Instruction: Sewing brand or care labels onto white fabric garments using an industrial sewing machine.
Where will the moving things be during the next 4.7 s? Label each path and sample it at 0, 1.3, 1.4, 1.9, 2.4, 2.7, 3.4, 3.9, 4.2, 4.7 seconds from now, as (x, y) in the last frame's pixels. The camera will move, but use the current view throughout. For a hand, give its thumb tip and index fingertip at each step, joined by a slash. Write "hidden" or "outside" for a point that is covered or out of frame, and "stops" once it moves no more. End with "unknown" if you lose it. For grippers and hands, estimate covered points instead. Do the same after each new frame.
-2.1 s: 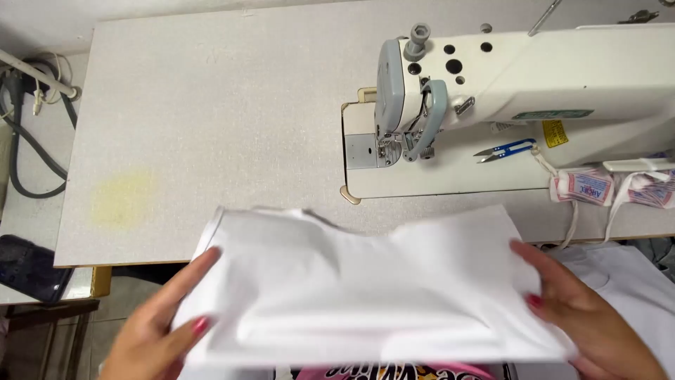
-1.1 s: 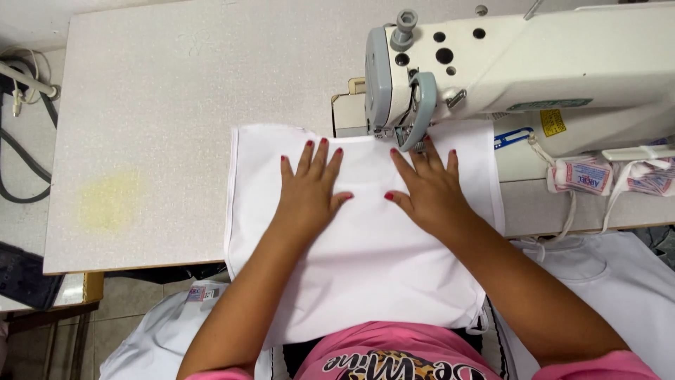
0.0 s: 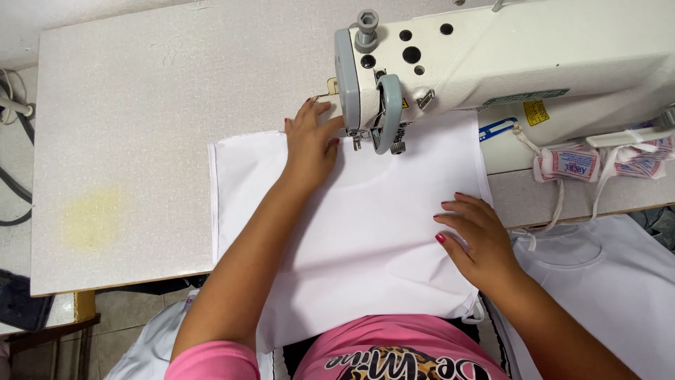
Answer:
red and blue brand label: hidden hidden hidden (562, 160) (420, 296) (406, 284) (399, 282) (385, 251) (381, 239) (381, 268)
left hand: (335, 144)/(345, 126) (281, 63)/(277, 35) (270, 85)/(255, 49) (334, 237)/(334, 225) (418, 275)/(426, 245) (402, 276)/(406, 270) (395, 272)/(398, 268) (374, 249)/(366, 246) (371, 234)/(357, 242) (378, 249)/(376, 247)
right hand: (440, 233)/(435, 218) (445, 187)/(442, 177) (532, 178)/(529, 166) (580, 167)/(577, 160) (445, 276)/(436, 284) (547, 194)/(543, 186) (547, 193)/(551, 168) (516, 182)/(530, 167) (485, 195)/(485, 194) (408, 243)/(410, 237)

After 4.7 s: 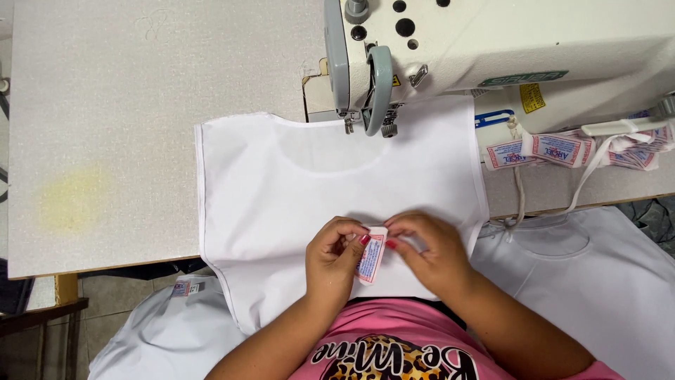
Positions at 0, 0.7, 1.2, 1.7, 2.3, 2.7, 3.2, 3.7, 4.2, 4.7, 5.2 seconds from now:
red and blue brand label: (371, 254) (376, 248) (369, 248) (354, 245) (345, 239) (343, 237) (339, 156) (334, 150) (332, 147) (319, 146) (315, 136)
left hand: (369, 235)/(367, 233) (359, 239)/(366, 235) (359, 239)/(365, 227) (359, 234)/(361, 223) (357, 228)/(356, 225) (352, 227)/(350, 232) (341, 149)/(340, 150) (332, 139)/(334, 130) (333, 157)/(331, 147) (335, 190)/(326, 157) (333, 184)/(325, 149)
right hand: (400, 230)/(402, 224) (577, 164)/(574, 151) (532, 194)/(538, 180) (371, 236)/(369, 222) (370, 227)/(366, 224) (367, 226)/(362, 224) (373, 163)/(362, 155) (370, 168)/(349, 158) (370, 170)/(352, 161) (367, 170)/(352, 157) (365, 161)/(348, 146)

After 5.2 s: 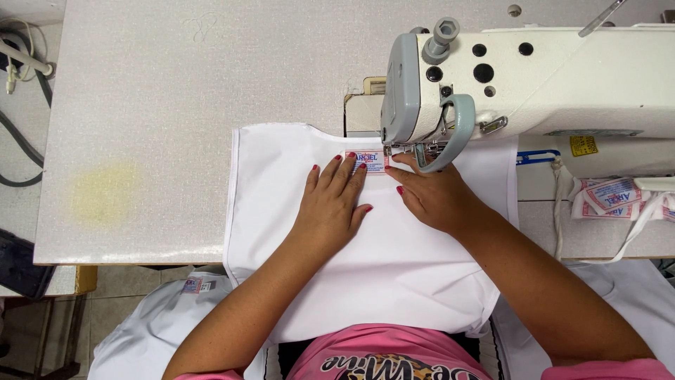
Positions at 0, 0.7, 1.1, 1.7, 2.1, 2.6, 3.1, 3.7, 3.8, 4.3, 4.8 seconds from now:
small white size tag: hidden hidden hidden (402, 248) (398, 261) (397, 259) (404, 258) (410, 165) (406, 161) (396, 161) (398, 165)
left hand: (369, 204)/(363, 168) (415, 293)/(420, 273) (405, 302)/(411, 292) (393, 245)/(393, 247) (405, 266)/(397, 266) (400, 258)/(384, 250) (398, 257)/(392, 258) (382, 189)/(381, 165) (385, 191)/(383, 165) (384, 193)/(387, 169) (384, 196)/(388, 173)
right hand: (403, 185)/(387, 168) (499, 100)/(497, 100) (531, 117)/(525, 118) (417, 253)/(418, 230) (409, 265)/(404, 264) (409, 266)/(416, 235) (412, 260)/(418, 243) (425, 163)/(428, 163) (421, 161)/(425, 153) (399, 156)/(404, 148) (445, 173)/(452, 166)

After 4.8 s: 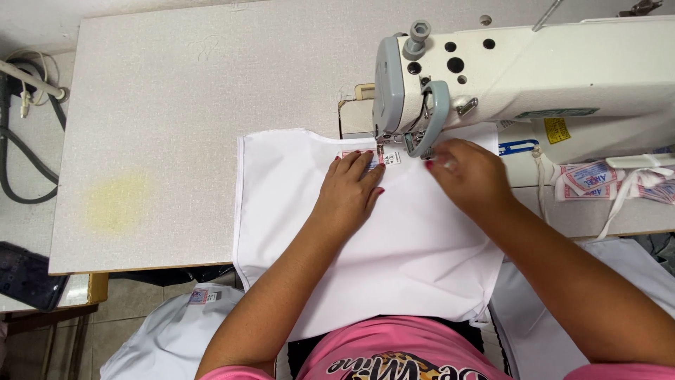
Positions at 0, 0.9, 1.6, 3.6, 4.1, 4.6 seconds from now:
white fabric garment: (369, 227) (373, 226) (375, 225) (375, 228) (379, 222) (412, 235)
red and blue brand label: (363, 159) (363, 160) (367, 157) (376, 153) (382, 144) (415, 168)
small white size tag: (391, 158) (392, 159) (392, 156) (396, 157) (395, 156) (431, 182)
left hand: (381, 188)/(383, 167) (381, 189)/(381, 167) (380, 185)/(381, 163) (380, 186)/(386, 160) (382, 183)/(389, 157) (418, 214)/(422, 183)
right hand: (434, 162)/(440, 156) (606, 176)/(640, 151) (612, 179)/(643, 153) unknown

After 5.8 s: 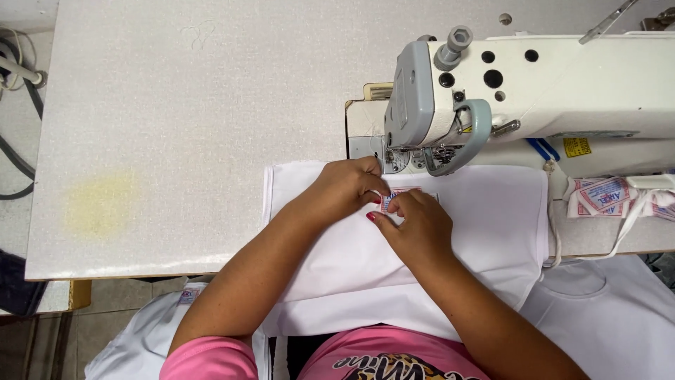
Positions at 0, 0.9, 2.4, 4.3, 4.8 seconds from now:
white fabric garment: (406, 253) (406, 251) (426, 231) stops
red and blue brand label: (401, 198) (403, 196) (407, 164) stops
left hand: (377, 199)/(385, 193) (382, 188)/(386, 190) (379, 179)/(396, 166) (375, 183)/(396, 177) (376, 182)/(396, 175)
right hand: (381, 214)/(392, 210) (393, 212)/(395, 203) (408, 190)/(395, 172) unknown

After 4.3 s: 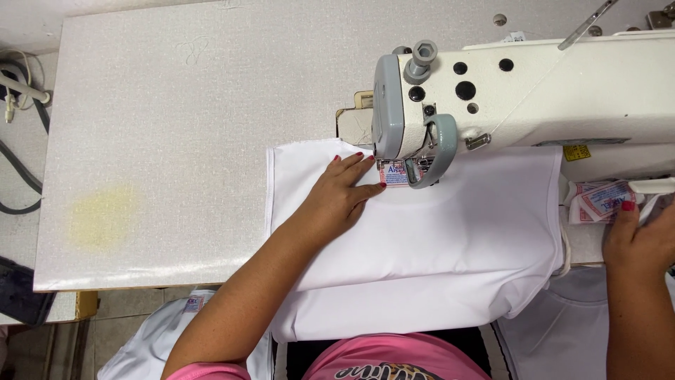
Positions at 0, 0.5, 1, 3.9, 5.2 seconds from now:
white fabric garment: (413, 243) (414, 243) (412, 235) (414, 305) (399, 301)
red and blue brand label: (398, 173) (397, 172) (397, 162) (403, 268) (388, 263)
blue thread snips: (538, 154) (538, 154) (538, 154) (538, 154) (396, 253)
left hand: (361, 193)/(382, 188) (362, 192)/(382, 185) (361, 179)/(383, 175) (380, 304)/(389, 277) (374, 226)/(372, 226)

